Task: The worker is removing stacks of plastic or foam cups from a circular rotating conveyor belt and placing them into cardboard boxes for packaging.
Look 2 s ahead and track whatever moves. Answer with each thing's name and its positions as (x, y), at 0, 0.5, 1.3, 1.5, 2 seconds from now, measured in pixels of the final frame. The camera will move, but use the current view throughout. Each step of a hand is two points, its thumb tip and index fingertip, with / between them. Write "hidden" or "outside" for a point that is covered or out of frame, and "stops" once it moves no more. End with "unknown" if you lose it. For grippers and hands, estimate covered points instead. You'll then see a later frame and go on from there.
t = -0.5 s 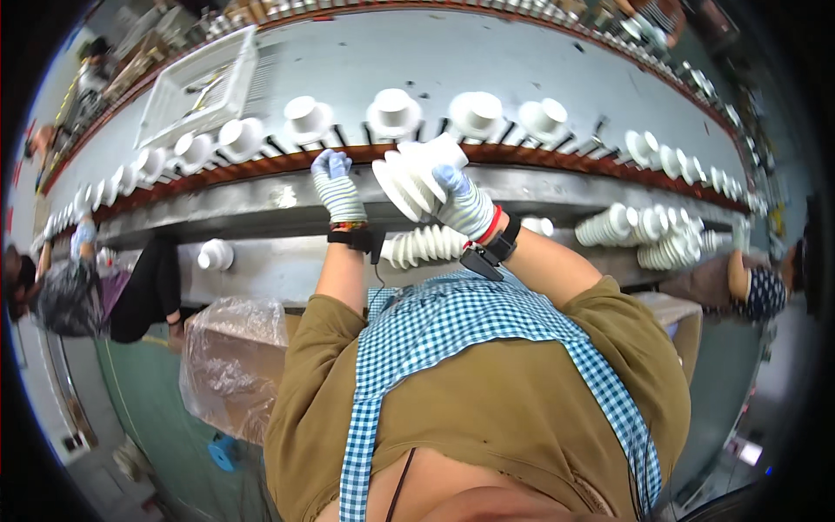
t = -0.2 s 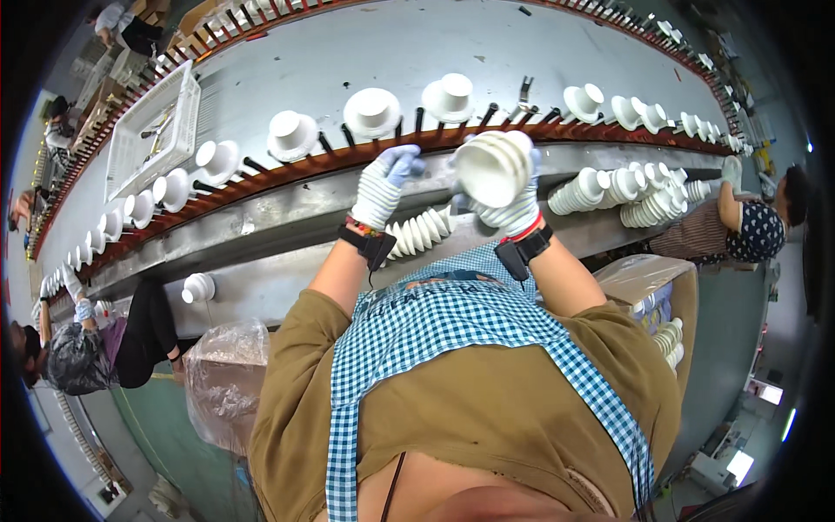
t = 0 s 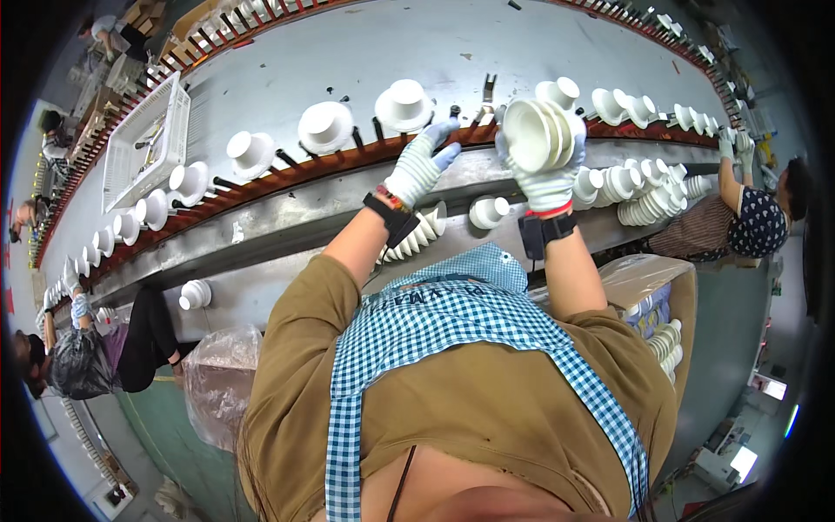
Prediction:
stack of white plastic cups: (539, 136) (479, 69) (449, 93) (457, 74) (592, 145)
white plastic cup: hidden hidden hidden (557, 107) (668, 107)
left hand: (458, 148)/(456, 126) (463, 119)/(460, 112) (413, 107)/(422, 95) (414, 106)/(423, 97) (698, 199)/(712, 188)
right hand: (583, 129)/(528, 101) (491, 48)/(472, 51) (436, 96)/(434, 78) (451, 63)/(448, 60) (595, 146)/(575, 133)

